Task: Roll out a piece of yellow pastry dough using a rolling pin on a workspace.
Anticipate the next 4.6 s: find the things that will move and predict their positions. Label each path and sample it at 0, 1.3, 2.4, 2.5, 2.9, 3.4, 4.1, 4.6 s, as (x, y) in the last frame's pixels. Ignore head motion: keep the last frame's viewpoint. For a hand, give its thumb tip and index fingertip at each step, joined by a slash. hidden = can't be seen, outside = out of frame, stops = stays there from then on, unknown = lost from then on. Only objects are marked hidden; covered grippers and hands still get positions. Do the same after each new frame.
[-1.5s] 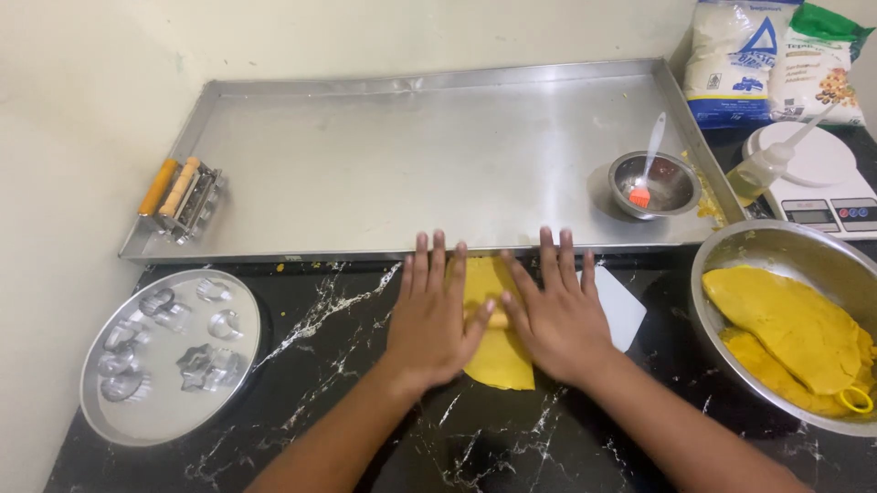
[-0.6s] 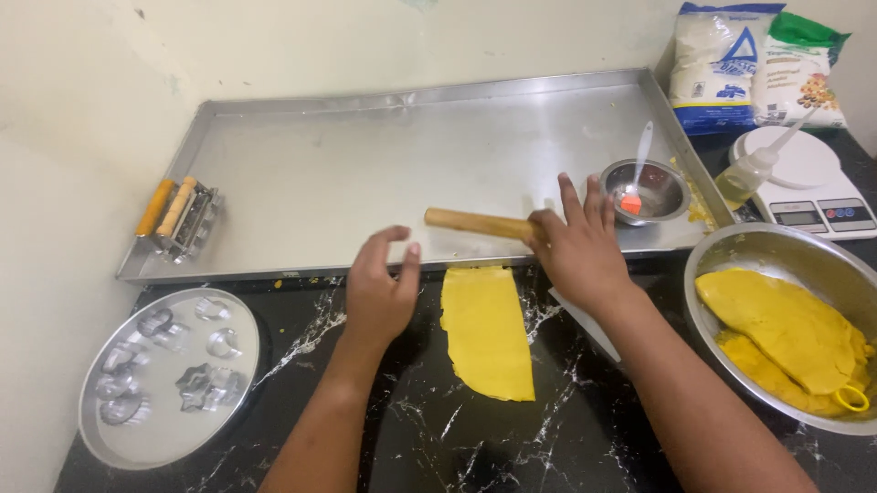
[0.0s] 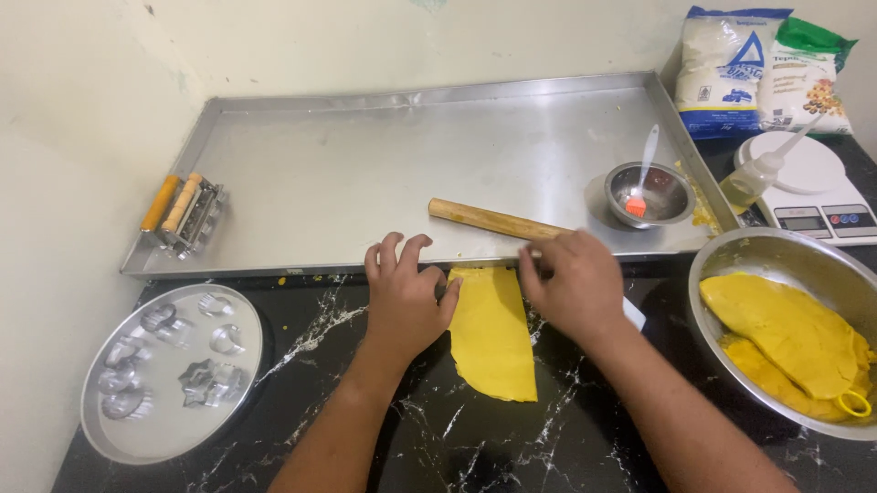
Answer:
small sheet of yellow dough: (492, 333) (494, 337) (494, 322) (490, 294) (480, 347) (475, 333) (476, 327) (476, 322)
left hand: (458, 283)/(440, 284) (465, 296)/(450, 280) (478, 283)/(471, 288) (480, 268)/(474, 266) (465, 380)/(454, 368) (455, 310)/(445, 304) (454, 291)/(452, 299) (457, 285)/(451, 286)
right hand: (523, 253)/(533, 251) (490, 295)/(502, 269) (512, 284)/(509, 267) (519, 272)/(512, 250) (508, 374)/(494, 354) (503, 315)/(496, 291) (503, 305)/(500, 290) (503, 298)/(502, 289)

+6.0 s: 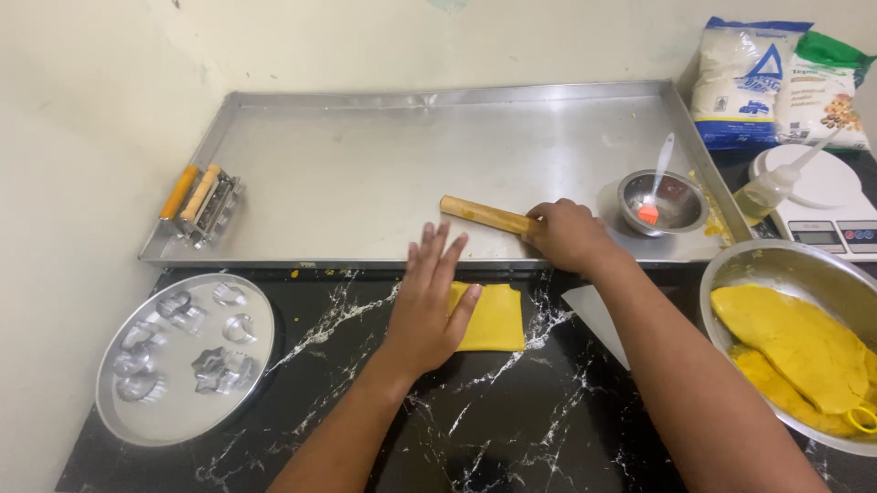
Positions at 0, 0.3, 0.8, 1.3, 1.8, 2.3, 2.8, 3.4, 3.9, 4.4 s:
wooden rolling pin: (518, 223) (511, 263) (508, 315) (505, 313) (505, 305) (506, 313) (504, 283) (505, 283) (507, 337) (505, 284)
left hand: (479, 288)/(464, 235) (478, 278)/(456, 222) (488, 278)/(468, 222) (490, 276)/(463, 221) (496, 261)/(470, 205) (496, 297)/(480, 244) (489, 217)/(460, 179) (491, 223)/(465, 178) (504, 329)/(472, 272) (488, 217)/(454, 169)
right hand: (526, 240)/(531, 222) (525, 281)/(525, 248) (517, 306)/(515, 262) (507, 280)/(511, 230) (511, 259)/(519, 212) (510, 286)/(515, 234) (514, 214)/(525, 173) (514, 221)/(528, 179) (516, 332)/(510, 280) (515, 219)/(526, 176)

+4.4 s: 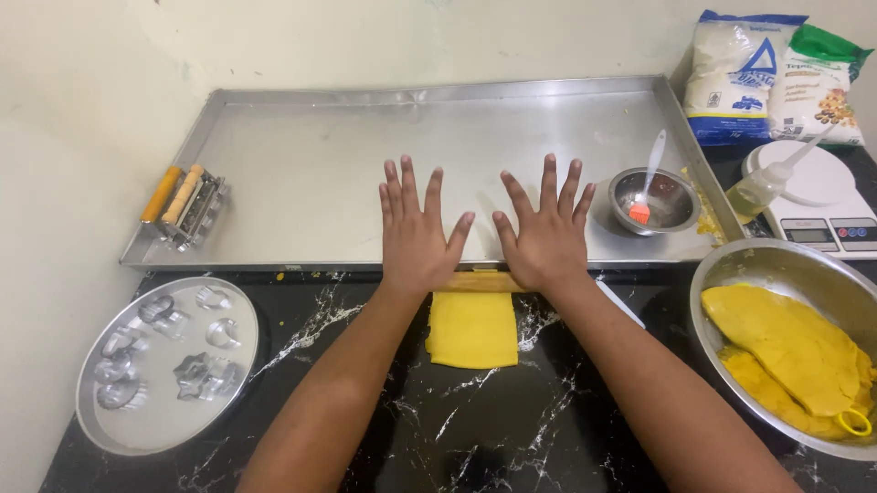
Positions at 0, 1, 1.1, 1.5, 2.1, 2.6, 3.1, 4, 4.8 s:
wooden rolling pin: (488, 282) (486, 299) (485, 281) (490, 305) (493, 324) (487, 287) (490, 252) (518, 229) (518, 229)
left hand: (469, 214)/(433, 166) (472, 252)/(438, 197) (468, 221)/(423, 164) (481, 284)/(446, 219) (479, 315)/(451, 253) (467, 240)/(441, 194) (397, 250)/(383, 222) (468, 391)/(473, 318) (472, 360)/(467, 346)
right hand: (497, 216)/(507, 172) (488, 259)/(489, 212) (493, 221)/(500, 175) (496, 273)/(502, 224) (495, 314)/(498, 257) (501, 251)/(507, 230) (507, 281)/(518, 255) (495, 383)/(494, 343) (505, 364)/(503, 347)

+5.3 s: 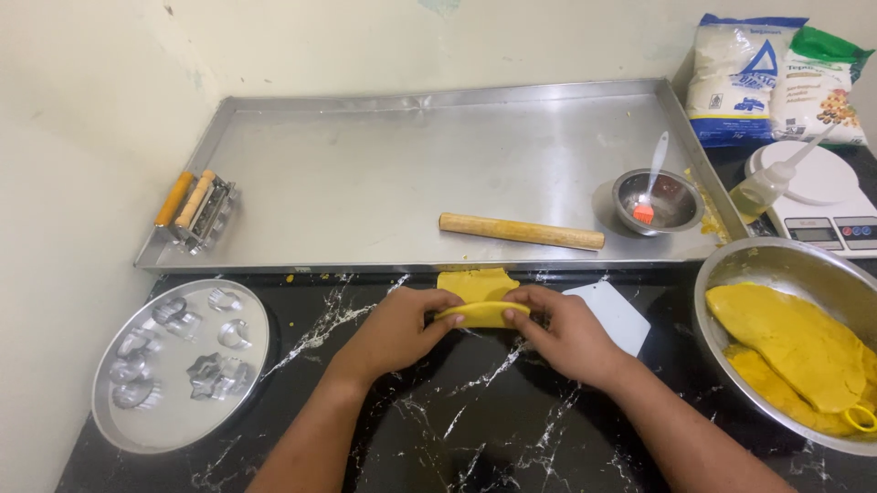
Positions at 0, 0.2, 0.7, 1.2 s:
small sheet of yellow dough: (481, 301) (484, 278) (487, 261) (484, 331)
left hand: (462, 321)/(462, 307) (461, 276)/(464, 264) (462, 260)/(469, 242) (463, 337)/(459, 324)
right hand: (507, 316)/(505, 307) (514, 275)/(507, 265) (525, 255)/(518, 240) (515, 337)/(509, 327)

